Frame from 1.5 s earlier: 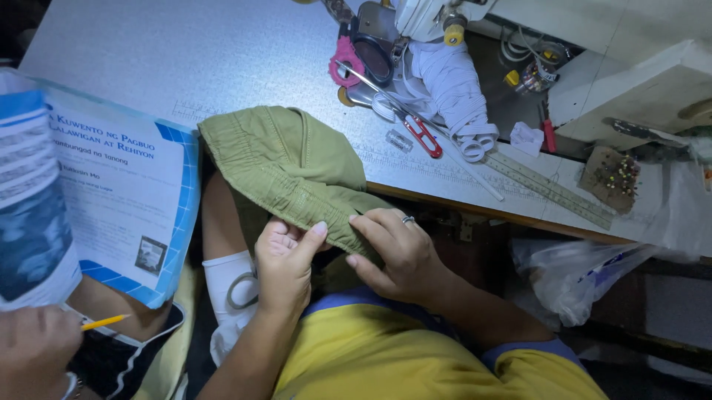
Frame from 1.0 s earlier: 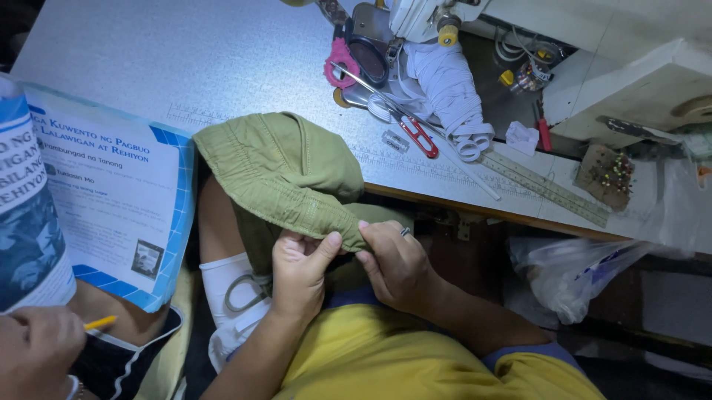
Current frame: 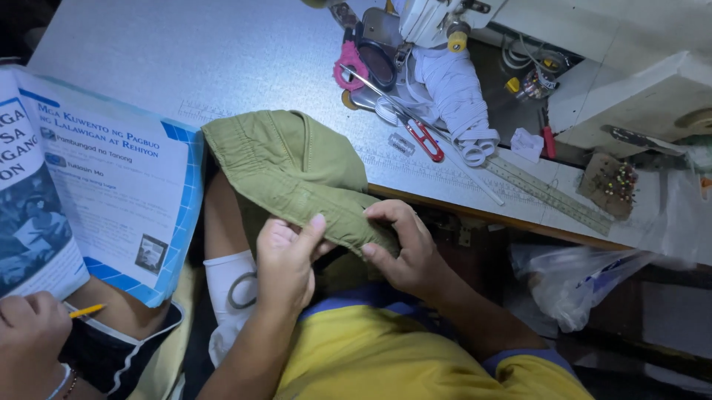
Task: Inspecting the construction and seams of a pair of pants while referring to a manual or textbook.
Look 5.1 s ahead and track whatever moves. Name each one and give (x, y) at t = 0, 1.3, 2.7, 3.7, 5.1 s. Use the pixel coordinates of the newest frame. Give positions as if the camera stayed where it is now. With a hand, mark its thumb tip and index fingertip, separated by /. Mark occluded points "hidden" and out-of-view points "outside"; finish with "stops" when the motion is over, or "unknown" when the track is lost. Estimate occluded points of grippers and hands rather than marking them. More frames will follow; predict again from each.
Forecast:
left hand: (322, 214)/(310, 200) (342, 234)/(341, 230) (279, 232)/(296, 240) (319, 234)/(319, 232) (297, 209)/(301, 214)
right hand: (365, 243)/(369, 214) (351, 260)/(337, 227) (344, 266)/(325, 229) (343, 257)/(331, 215) (328, 249)/(324, 201)

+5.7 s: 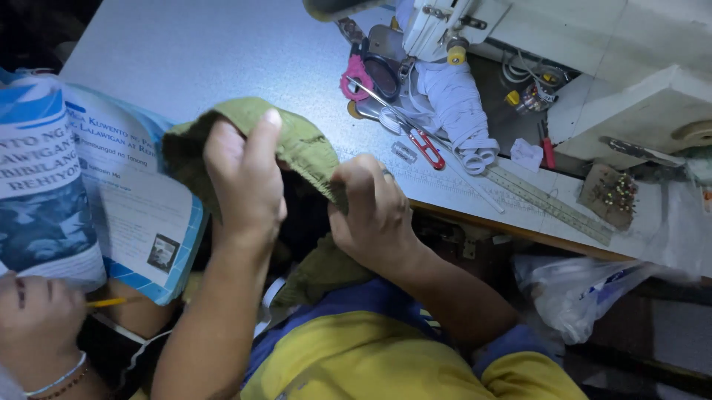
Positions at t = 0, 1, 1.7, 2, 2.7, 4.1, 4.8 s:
olive green pants: (278, 161) (288, 204) (282, 212) (282, 213) (281, 217) (228, 117) (277, 188)
left hand: (273, 117)/(269, 115) (308, 253)/(320, 285) (289, 261)/(287, 275) (304, 271)/(303, 251) (304, 274)/(311, 263) outside (294, 130)/(290, 128)
right hand: (337, 186)/(335, 178) (325, 278)/(310, 246) (313, 296)/(298, 248) (314, 285)/(304, 251) (319, 293)/(302, 253) (260, 149)/(281, 51) (339, 253)/(327, 212)

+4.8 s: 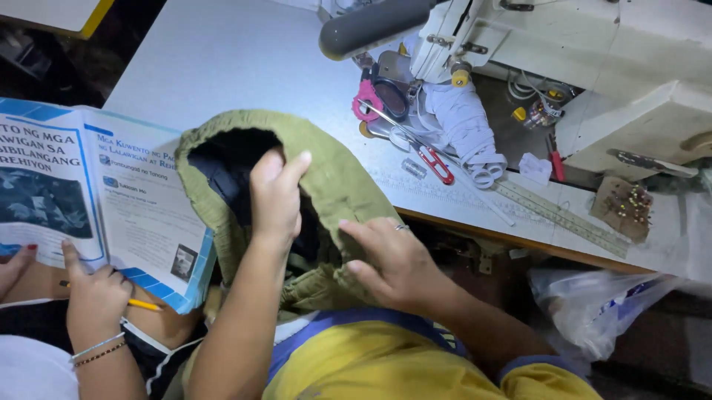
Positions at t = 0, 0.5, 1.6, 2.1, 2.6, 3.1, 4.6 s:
olive green pants: (295, 202) (283, 212) (261, 226) stops
left hand: (310, 150)/(307, 148) (311, 228)/(317, 239) (268, 267)/(258, 303) (274, 271)/(283, 268) (285, 278)/(292, 271) (291, 278)/(295, 281) (263, 252)/(271, 268)
right hand: (352, 263)/(340, 224) (326, 274)/(318, 230) (310, 310)/(297, 258) (311, 307)/(295, 259) (310, 301)/(297, 260) (310, 293)/(297, 244) (283, 298)/(276, 242)

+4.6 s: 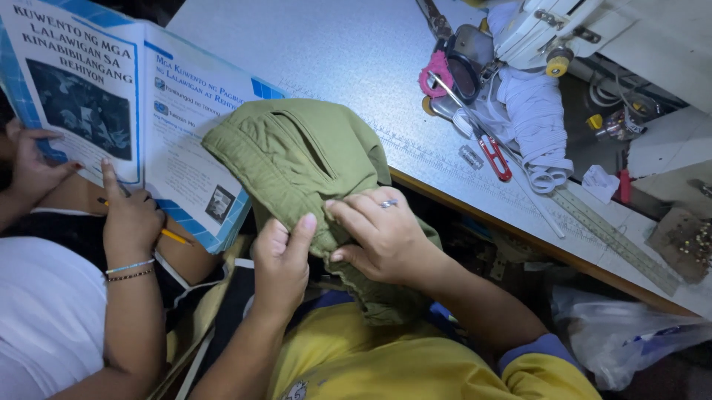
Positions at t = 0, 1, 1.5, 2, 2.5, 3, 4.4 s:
olive green pants: (309, 187) (327, 187) (343, 188) (326, 151) (323, 147) (363, 169) (326, 153)
left hand: (308, 210)/(311, 228) (320, 148)/(318, 175) (388, 277)/(374, 223) (243, 192)/(261, 131) (363, 171)/(335, 172) (357, 291)/(337, 289) (292, 99)/(278, 96)
right hand: (324, 260)/(325, 202) (361, 251)/(374, 213) (409, 120)/(401, 66) unknown

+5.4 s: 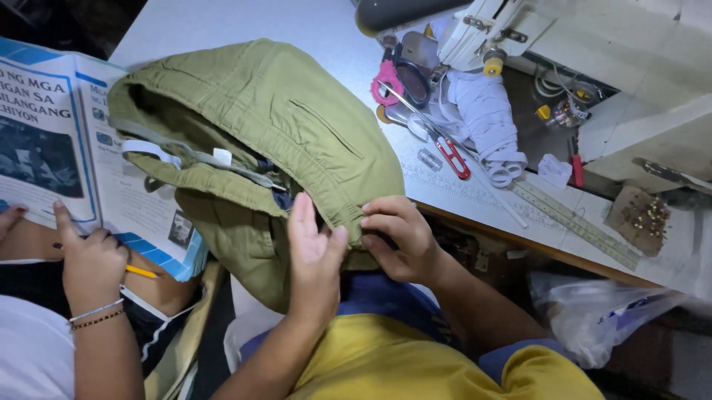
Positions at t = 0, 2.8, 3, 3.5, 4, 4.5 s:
olive green pants: (273, 164) (304, 163) (301, 168) (276, 164) (266, 163) (271, 169)
left hand: (338, 227)/(299, 198) (351, 223)/(357, 202) (366, 227)/(376, 212) (326, 216)/(334, 232) (318, 208)/(332, 215) (317, 233)/(321, 255)
right hand: (362, 239)/(361, 220) outside (378, 385)/(377, 365) (357, 253)/(361, 227) (341, 252)/(339, 198) (341, 257)/(338, 216)

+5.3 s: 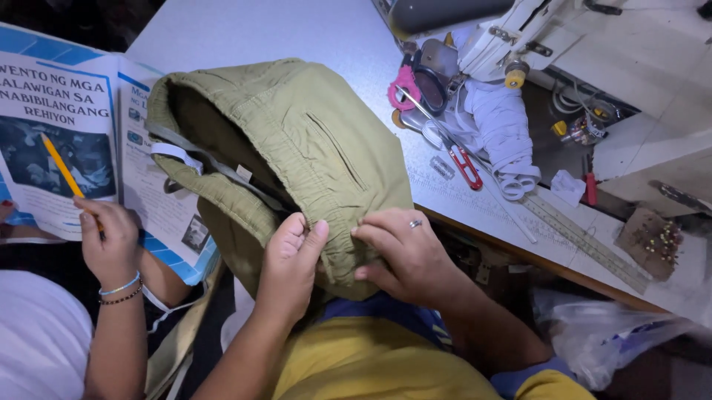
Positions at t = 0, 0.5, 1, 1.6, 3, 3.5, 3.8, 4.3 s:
left hand: (321, 222)/(328, 231) (333, 258)/(353, 231) (351, 297)/(335, 279) (318, 232)/(324, 247) (324, 244)/(324, 264) (319, 242)/(322, 265) (318, 238)/(312, 269) (315, 235)/(313, 264)
right hand: (351, 273)/(355, 234) (355, 257)/(349, 220) (377, 225)/(363, 199) (339, 267)/(340, 225) (337, 274)/(340, 243) (333, 269)/(333, 232) (333, 271)/(330, 238) (333, 269)/(332, 243)

